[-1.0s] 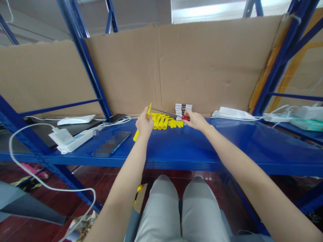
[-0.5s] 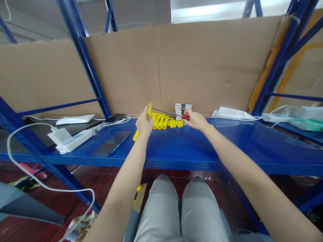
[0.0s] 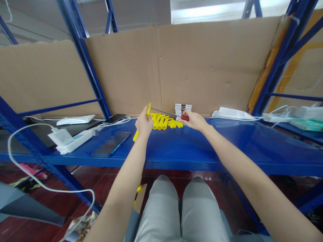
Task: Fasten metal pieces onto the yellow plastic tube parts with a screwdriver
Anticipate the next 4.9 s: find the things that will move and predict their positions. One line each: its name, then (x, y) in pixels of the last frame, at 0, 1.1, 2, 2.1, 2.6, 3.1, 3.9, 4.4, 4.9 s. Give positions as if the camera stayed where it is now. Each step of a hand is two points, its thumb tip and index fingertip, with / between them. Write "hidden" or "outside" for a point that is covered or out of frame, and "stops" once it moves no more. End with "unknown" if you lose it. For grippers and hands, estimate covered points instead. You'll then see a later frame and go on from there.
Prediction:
red-handled screwdriver: (180, 116) (180, 116) (179, 117) (179, 118) (178, 117) (179, 117) (184, 117) (193, 126) (192, 129)
left hand: (149, 115)/(147, 105) (149, 115)/(148, 105) (149, 114)/(147, 105) (149, 114)/(148, 105) (148, 114)/(146, 104) (149, 115)/(148, 104) (152, 116)/(152, 106) stops
right hand: (181, 119)/(181, 116) (182, 119)/(182, 117) (181, 120)/(181, 120) (181, 120)/(181, 119) (180, 120)/(181, 119) (182, 119)/(183, 118) (187, 119)/(188, 119) (197, 130)/(197, 129) (195, 131)/(195, 130)

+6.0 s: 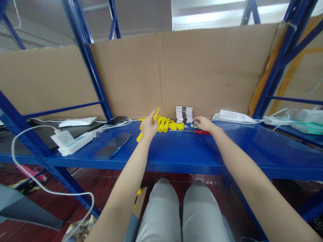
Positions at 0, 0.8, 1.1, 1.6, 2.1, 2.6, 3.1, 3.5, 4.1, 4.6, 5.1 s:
yellow plastic tube handle with flat T-shaped head: (148, 125) (150, 126) (153, 132) (163, 138) (164, 139) (163, 136) (163, 135) (162, 135) (161, 136) (162, 136) (165, 136)
left hand: (155, 119)/(156, 109) (157, 120)/(158, 110) (164, 128)/(167, 122) (175, 139)/(178, 133) (173, 141)/(179, 133) (174, 134)/(176, 129) (174, 134)/(176, 129) (173, 134)/(175, 129) (173, 133)/(173, 129) (172, 133)/(174, 126) (171, 134)/(180, 128)
right hand: (196, 122)/(192, 122) (188, 127)/(187, 131) (189, 128)/(189, 132) (190, 128)/(189, 131) (188, 128)/(188, 129) (188, 125)/(186, 127) (179, 129)/(177, 131) (179, 129)/(175, 133) (179, 128)/(174, 129) (177, 130)/(175, 127) (179, 128)/(178, 125)

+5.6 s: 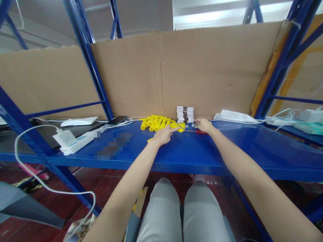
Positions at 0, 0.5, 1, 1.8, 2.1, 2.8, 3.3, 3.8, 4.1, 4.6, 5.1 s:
yellow plastic tube handle with flat T-shaped head: (166, 134) (166, 134) (166, 134) (166, 134) (166, 134) (167, 134) (167, 133) (170, 135) (171, 139) stops
left hand: (171, 133)/(179, 128) (171, 133)/(178, 129) (172, 133)/(179, 129) (173, 133)/(180, 129) (173, 133)/(180, 129) (172, 133)/(180, 128) (172, 132)/(180, 127) (177, 126)/(173, 116) (178, 132)/(175, 124) (180, 133)/(181, 128) (180, 132)/(181, 128)
right hand: (197, 124)/(192, 122) (196, 127)/(190, 128) (196, 127)/(190, 128) (191, 128)/(192, 128) (192, 127)/(192, 127) (191, 128)/(191, 128) (191, 122)/(190, 122) (189, 119)/(188, 120) (184, 119)/(183, 120) (180, 122)/(181, 123) (179, 123)/(180, 124)

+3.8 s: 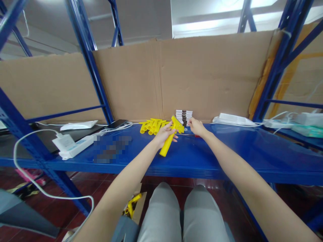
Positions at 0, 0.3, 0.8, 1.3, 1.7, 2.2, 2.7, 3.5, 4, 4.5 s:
left hand: (176, 130)/(173, 120) (177, 135)/(175, 128) (179, 137)/(181, 132) stops
right hand: (188, 123)/(187, 124) (183, 123)/(182, 124) (180, 126)/(180, 127) (178, 127)/(179, 128) (178, 127)/(178, 127) (179, 128)/(179, 129) (179, 129)/(181, 130) stops

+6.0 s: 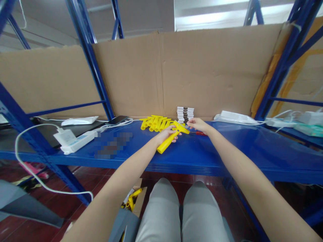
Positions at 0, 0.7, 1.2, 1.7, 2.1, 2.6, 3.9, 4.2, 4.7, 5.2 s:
yellow plastic tube handle with flat T-shaped head: (170, 139) (164, 133) (165, 134) (166, 136) (166, 136) (166, 136) (165, 135) (164, 136) (162, 137) (160, 138)
red-handled screwdriver: (196, 132) (194, 132) (194, 117) (193, 119) (194, 119) (193, 119) (193, 117) (193, 116) (194, 120) (194, 122)
left hand: (178, 131)/(178, 126) (164, 124)/(161, 117) (165, 125)/(161, 119) (168, 128)/(166, 121) (168, 128)/(166, 122) (168, 127)/(166, 121) (169, 128)/(166, 122) (169, 127)/(166, 121) (168, 127)/(167, 121) (168, 130)/(166, 122)
right hand: (186, 125)/(187, 125) (196, 136)/(199, 134) (195, 120)/(195, 119) (195, 119)/(194, 117) (196, 120)/(195, 118) (195, 120)/(194, 117) (196, 117)/(194, 117) (196, 117)/(195, 116) (195, 122)/(196, 121) (196, 126)/(197, 123)

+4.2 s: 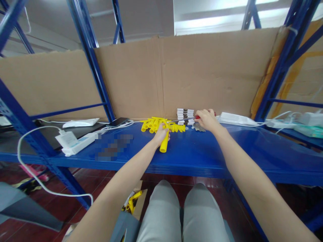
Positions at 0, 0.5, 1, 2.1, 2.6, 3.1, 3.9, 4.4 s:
red-handled screwdriver: (193, 118) (194, 122) (195, 124) (194, 125) stops
right hand: (196, 118)/(195, 118) (196, 123)/(196, 123) (196, 127)/(198, 124) (195, 129)/(197, 129) (196, 129)/(198, 128) (194, 130)/(197, 132) (195, 128)/(197, 129) (195, 128)/(199, 131)

